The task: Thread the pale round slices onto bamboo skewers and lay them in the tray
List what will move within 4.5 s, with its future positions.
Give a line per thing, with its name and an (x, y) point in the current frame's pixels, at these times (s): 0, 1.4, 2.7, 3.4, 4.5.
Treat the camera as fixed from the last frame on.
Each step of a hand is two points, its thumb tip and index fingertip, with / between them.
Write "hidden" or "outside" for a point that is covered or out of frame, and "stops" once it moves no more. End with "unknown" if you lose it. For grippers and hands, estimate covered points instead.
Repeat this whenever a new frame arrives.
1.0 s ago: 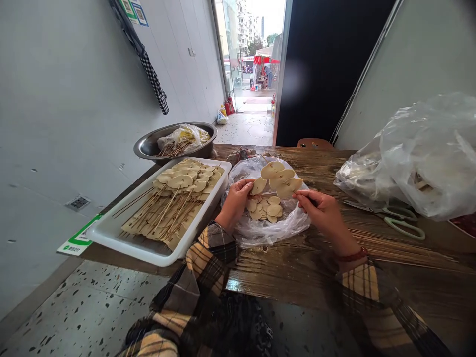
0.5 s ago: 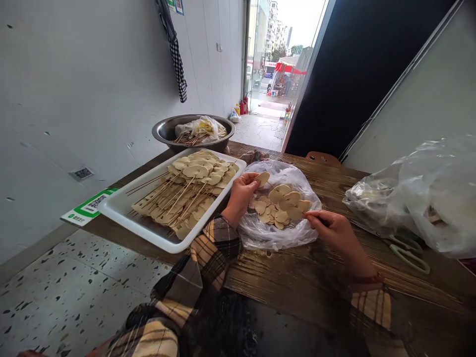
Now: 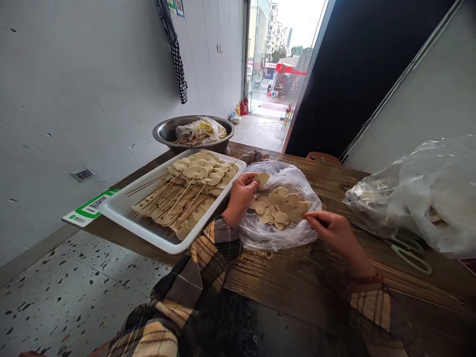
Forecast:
bamboo skewer loaded with pale slices: (291, 205) (290, 204) (288, 203) (286, 201) (282, 202)
pale round slice: (262, 179) (263, 180) (269, 182) stops
left hand: (261, 182)/(260, 177) (262, 182)/(261, 179) (267, 185)/(267, 180) (267, 180)/(265, 176) (272, 185)/(274, 187)

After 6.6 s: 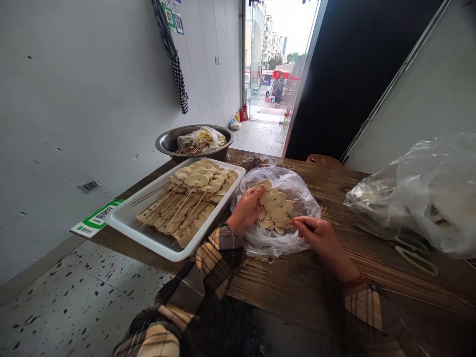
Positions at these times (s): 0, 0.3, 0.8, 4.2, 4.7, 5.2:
bamboo skewer loaded with pale slices: (277, 205) (276, 206) (277, 209) (201, 179) (195, 180) (196, 178)
right hand: (294, 222)/(290, 226) (294, 223)/(289, 226) (292, 226)/(289, 227) (188, 191)/(183, 191) (185, 203)/(182, 204) (253, 197)/(250, 192)

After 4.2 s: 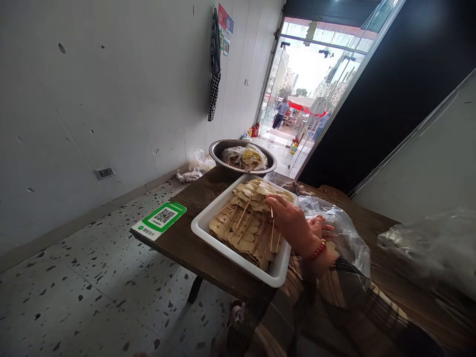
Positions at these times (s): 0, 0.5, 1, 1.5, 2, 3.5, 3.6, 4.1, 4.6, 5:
bamboo skewer loaded with pale slices: (271, 196) (261, 195) (266, 194) stops
thin bamboo skewer: hidden hidden hidden hidden (403, 291) (351, 238) (351, 238) (352, 243) (355, 243) (351, 245)
thin plastic bag of slices: (335, 233) (335, 233) (335, 233) (335, 233) (335, 233) (336, 241) (336, 240) (336, 238) (350, 231) (335, 241)
right hand: (271, 207)/(262, 206) (259, 217)/(253, 217) (339, 226)/(329, 220) (428, 280)/(412, 273) (411, 295)/(402, 293) (356, 237)/(352, 239) (357, 236)/(353, 240) (360, 245)/(356, 247) (361, 245)/(357, 247) (356, 247)/(352, 249)

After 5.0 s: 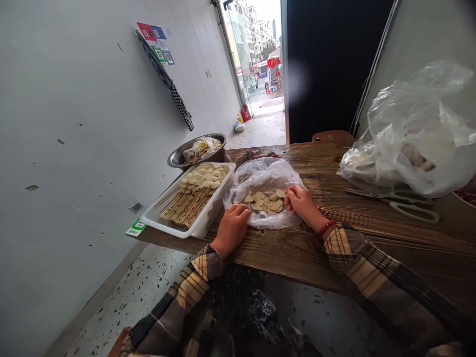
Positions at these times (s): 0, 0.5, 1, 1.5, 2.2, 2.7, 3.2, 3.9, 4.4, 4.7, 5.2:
left hand: (245, 219)/(251, 218) (249, 207)/(253, 202) (246, 222)/(254, 215) (243, 219)/(255, 219) (274, 219)/(273, 201) (269, 194)/(269, 198) (266, 189)/(269, 187) (250, 193)/(254, 192) (263, 187)/(267, 187) (270, 188)/(275, 184) (267, 186)/(272, 186)
right hand: (286, 191)/(285, 194) (285, 192)/(285, 195) (286, 193)/(284, 195) (284, 195)/(284, 199) (283, 201)/(282, 206) (284, 197)/(284, 203) (286, 195)/(284, 201) (287, 192)/(286, 196) (285, 187)/(285, 192) (290, 186)/(289, 191) (289, 185)/(289, 191)

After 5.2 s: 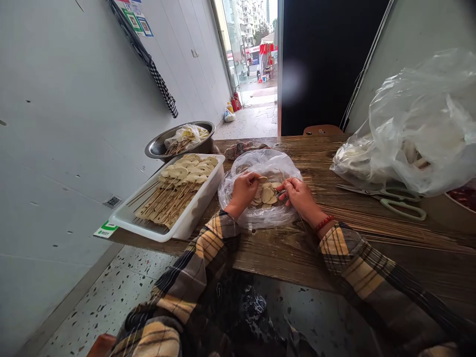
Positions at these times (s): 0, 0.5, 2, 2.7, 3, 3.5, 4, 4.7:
thin bamboo skewer: (276, 186) (277, 189) (271, 186) (271, 186) (268, 186) (262, 190) stops
pale round slice: (261, 178) (270, 192) (266, 189) (269, 187) stops
pale round slice: hidden hidden hidden (259, 185) (256, 178) (255, 178) (253, 176) (258, 178)
left hand: (258, 183)/(264, 182) (272, 200)/(270, 188) (256, 192)/(260, 184) (258, 188)/(260, 189) (255, 181)/(252, 179) (254, 178)/(253, 175) (252, 178)/(249, 176) (259, 181)/(255, 182)
right hand: (283, 182)/(282, 188) (283, 182)/(282, 188) (277, 187)/(276, 192) (277, 187)/(276, 192) (273, 189)/(271, 193) (269, 195)/(265, 196) stops

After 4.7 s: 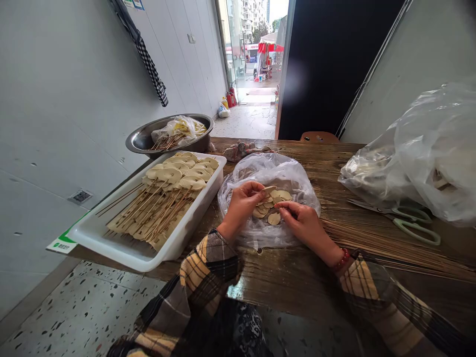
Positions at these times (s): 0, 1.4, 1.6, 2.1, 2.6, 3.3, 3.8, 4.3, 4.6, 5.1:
thin bamboo skewer: (272, 200) (274, 203) (274, 202) (278, 199) (277, 201) (282, 197) (280, 198) (278, 199) (273, 204) (272, 203)
pale round slice: (269, 188) (269, 191) (269, 191) (277, 194) (276, 197) (278, 197) (275, 197) (273, 198) stops
pale round slice: hidden hidden hidden hidden hidden (262, 198) (261, 197) (261, 192) (260, 191) (258, 189)
left hand: (270, 192)/(264, 192) (268, 192)/(263, 192) (269, 192)/(263, 192) (277, 195)/(273, 195) (269, 187)/(268, 196) (259, 200)/(264, 198) (261, 201)/(266, 199) (266, 198)/(261, 197) (265, 195)/(259, 194) (256, 186)/(253, 188)
right hand: (280, 210)/(274, 209) (280, 210)/(274, 210) (280, 210)/(275, 210) (281, 207)/(279, 211) (278, 210)/(275, 211) (286, 201)/(284, 203) (284, 203)/(281, 206) (283, 204)/(280, 207) (277, 211)/(275, 215) (278, 211)/(276, 217)

